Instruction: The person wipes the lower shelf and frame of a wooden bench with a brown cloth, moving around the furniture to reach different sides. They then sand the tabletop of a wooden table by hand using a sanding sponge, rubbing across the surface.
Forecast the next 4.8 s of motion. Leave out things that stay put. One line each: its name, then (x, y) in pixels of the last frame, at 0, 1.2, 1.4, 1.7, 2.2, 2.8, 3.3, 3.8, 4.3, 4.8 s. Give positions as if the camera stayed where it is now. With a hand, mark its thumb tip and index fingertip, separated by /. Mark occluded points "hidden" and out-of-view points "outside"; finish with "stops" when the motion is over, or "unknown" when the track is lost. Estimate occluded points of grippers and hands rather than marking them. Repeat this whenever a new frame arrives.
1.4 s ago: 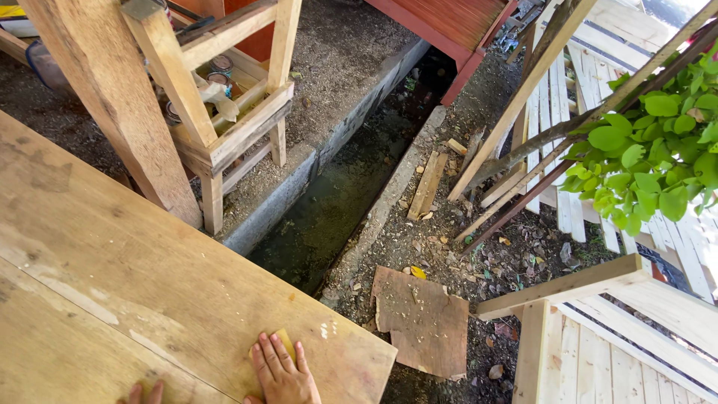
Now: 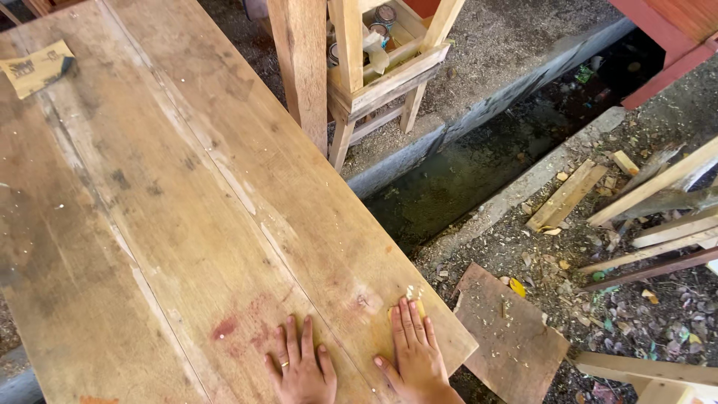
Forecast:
yellow sanding sponge: (408, 314) (388, 242) (398, 265) (384, 234) (399, 280) (388, 264) (395, 312) (398, 315) (381, 263) (402, 315)
right hand: (372, 353)/(397, 302) (370, 260)/(374, 239) (381, 280)/(382, 255) (363, 249)/(367, 230) (381, 301)/(383, 276) (370, 286)/(373, 259) (353, 352)/(374, 302) (351, 351)/(369, 301) (342, 298)/(362, 256) (359, 347)/(377, 301)

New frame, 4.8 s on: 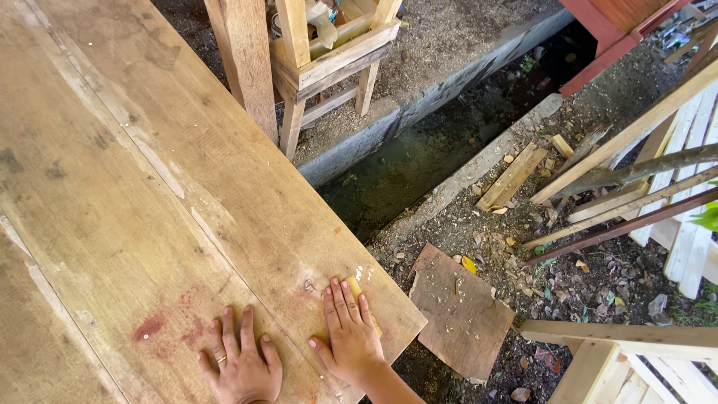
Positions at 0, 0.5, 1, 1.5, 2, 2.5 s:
yellow sanding sponge: (356, 300) (346, 286) (350, 301) (350, 300) (332, 276) (321, 277)
right hand: (311, 336)/(330, 287) (304, 326)/(322, 278) (308, 344)/(327, 294) (305, 344)/(324, 292) (293, 318)/(308, 270) (300, 304)/(314, 261)

